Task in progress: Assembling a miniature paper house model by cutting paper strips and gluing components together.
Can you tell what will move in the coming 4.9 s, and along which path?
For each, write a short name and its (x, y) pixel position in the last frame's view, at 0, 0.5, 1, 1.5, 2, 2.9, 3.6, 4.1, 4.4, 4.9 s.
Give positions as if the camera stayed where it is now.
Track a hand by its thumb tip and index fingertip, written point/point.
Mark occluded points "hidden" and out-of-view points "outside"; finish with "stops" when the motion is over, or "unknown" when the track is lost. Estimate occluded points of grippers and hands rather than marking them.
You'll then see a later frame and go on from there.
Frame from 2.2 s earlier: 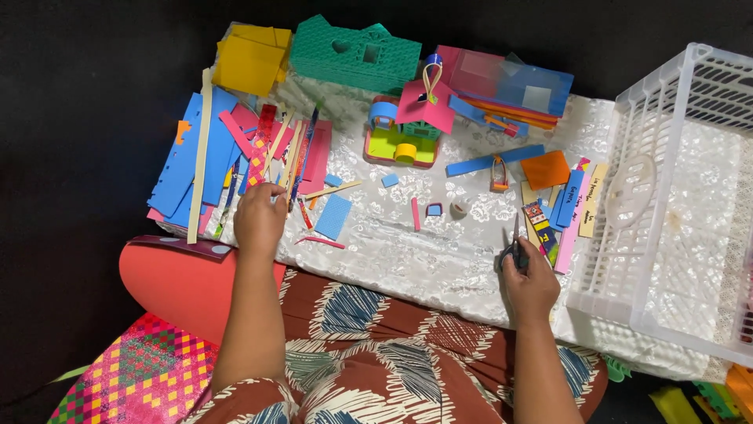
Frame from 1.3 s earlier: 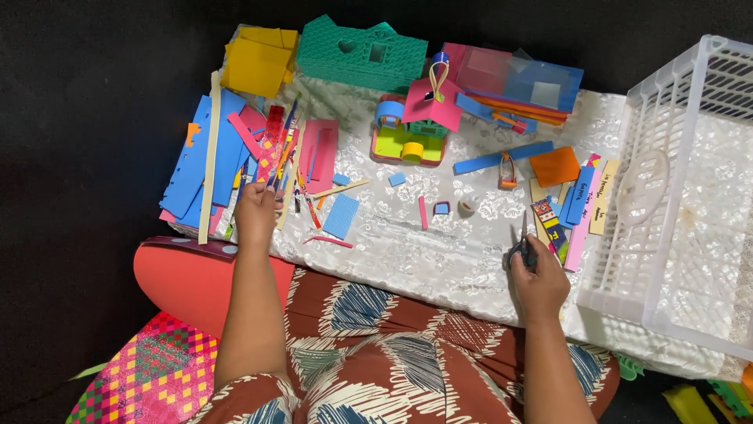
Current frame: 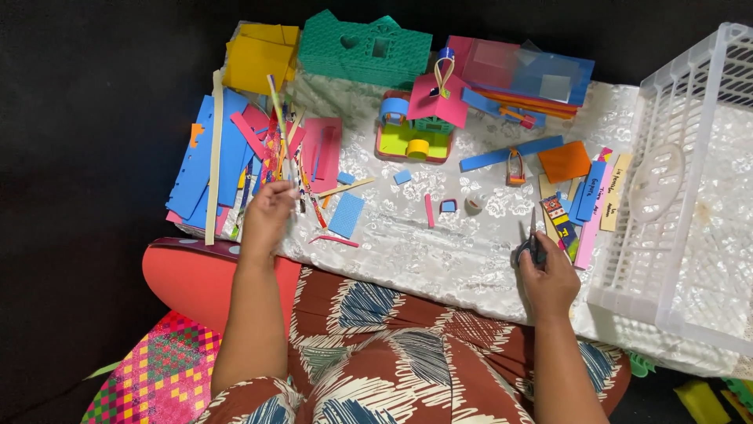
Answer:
black-handled scissors: (532, 241) (530, 240) (532, 240) (561, 253) (489, 274) (484, 268) (464, 272) (457, 276) (449, 281) (451, 281)
long cream paper strip with blue printed back: (282, 135) (416, 198) (413, 198) (431, 206) (457, 273) (433, 217) (436, 191) (412, 178) (415, 170) (417, 169)
left hand: (296, 197)/(292, 187) (403, 237)/(402, 218) (403, 242)/(404, 218) (409, 252)/(415, 227) (420, 267)/(422, 239) (423, 271)/(422, 257) (419, 254)/(414, 241) (426, 243)/(424, 240) (431, 236)/(429, 235) (431, 235)/(431, 234)
right hand: (529, 252)/(540, 234) (526, 249)/(537, 231) (528, 249)/(539, 231) (533, 250)/(563, 237) (465, 279)/(475, 258) (458, 272)/(467, 254) (435, 274)/(448, 257) (436, 291)/(435, 267) (434, 299)/(428, 273) (433, 300)/(431, 272)

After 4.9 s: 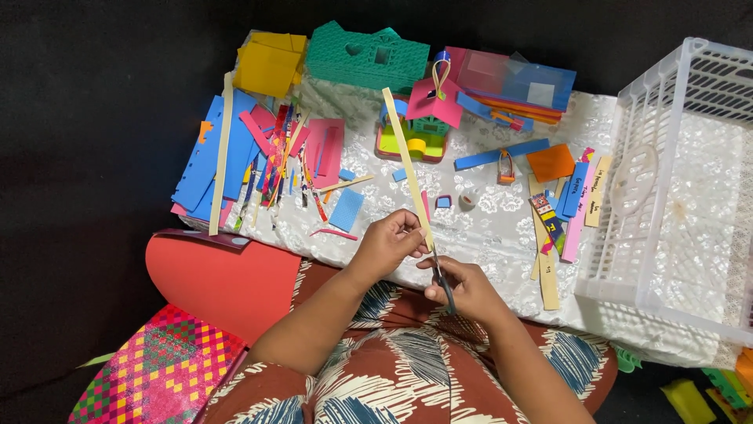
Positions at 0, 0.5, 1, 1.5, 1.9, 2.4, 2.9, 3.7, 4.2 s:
long cream paper strip with blue printed back: (408, 170) (410, 171) (411, 170) (412, 170) (413, 171) (416, 173) (418, 177) (416, 178) (408, 187)

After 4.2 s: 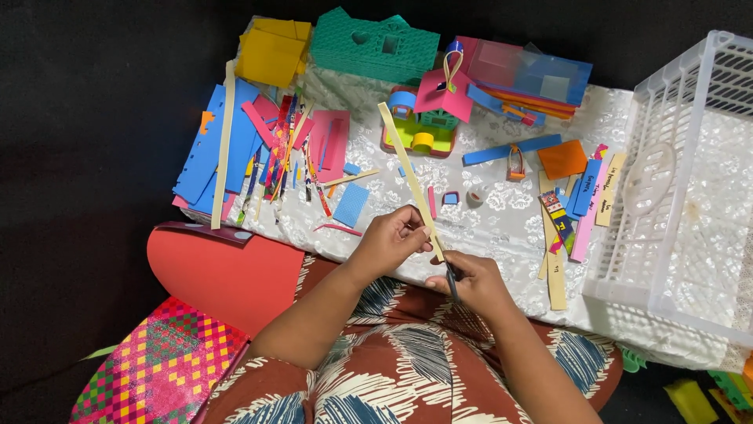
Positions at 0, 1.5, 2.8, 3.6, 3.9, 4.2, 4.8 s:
long cream paper strip with blue printed back: (413, 181) (425, 195) (425, 211) (429, 217) (428, 212) (429, 214) (430, 218)
left hand: (425, 234)/(425, 232) (435, 243)/(435, 244) (430, 234)/(430, 234) (433, 240)/(433, 241) (435, 238)/(430, 236) (426, 221)/(424, 223) (429, 225)/(428, 229)

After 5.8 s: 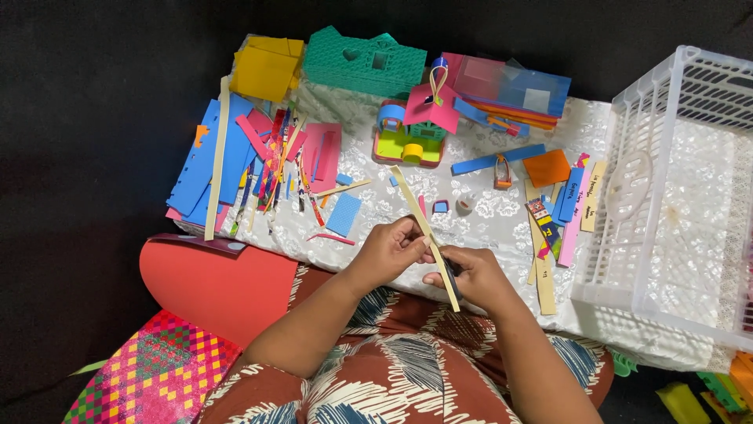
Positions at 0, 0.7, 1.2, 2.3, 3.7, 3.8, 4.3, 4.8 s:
long cream paper strip with blue printed back: (429, 237) (430, 244) (431, 246) (439, 256) (446, 262) (448, 267) (449, 267) (454, 271)

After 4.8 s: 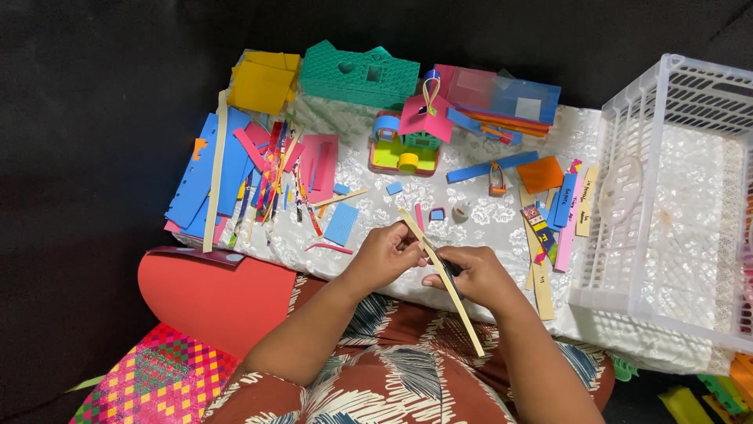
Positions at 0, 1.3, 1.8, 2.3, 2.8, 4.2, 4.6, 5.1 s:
long cream paper strip with blue printed back: (448, 281) (451, 297) (453, 293) (455, 303) (459, 310) (461, 317) (466, 315) (466, 325)

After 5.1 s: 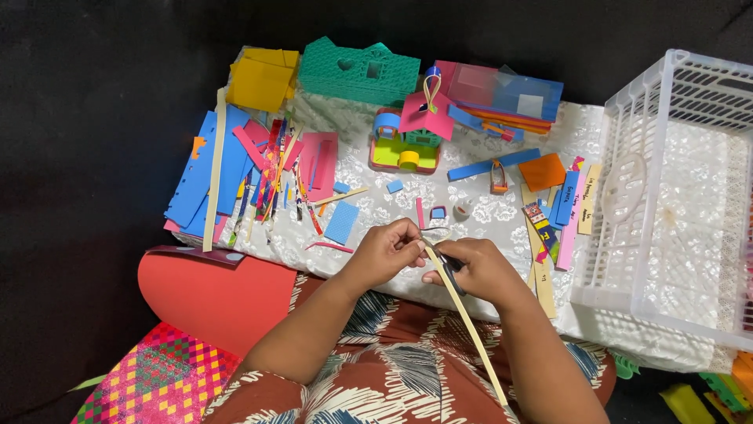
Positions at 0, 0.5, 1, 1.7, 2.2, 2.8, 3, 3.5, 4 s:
black-handled scissors: (447, 261) (455, 255) (537, 253) (528, 235) stops
long cream paper strip with blue printed back: (468, 322) (452, 287) (408, 235) (438, 271) (382, 215) (312, 146) (249, 145) (247, 166) (247, 166)
thin paper sliver: hidden (449, 241) (449, 241) (449, 241) (473, 251) (569, 263) (568, 257) (564, 253) (563, 260)
left hand: (420, 247)/(421, 248) (408, 236)/(410, 236) (348, 215)/(344, 216) (386, 248)/(383, 248) (412, 241)/(419, 229) (308, 205)/(305, 198) (263, 194)/(257, 192) (398, 236)/(399, 207) (435, 237)/(435, 219)
right hand: (426, 277)/(435, 261) (445, 272)/(445, 247) (508, 252)/(546, 238) (539, 243)/(544, 240) (502, 263)/(500, 255) (546, 267)/(539, 256) (544, 267)/(540, 257) (547, 268)/(541, 260) (544, 273)/(539, 265)

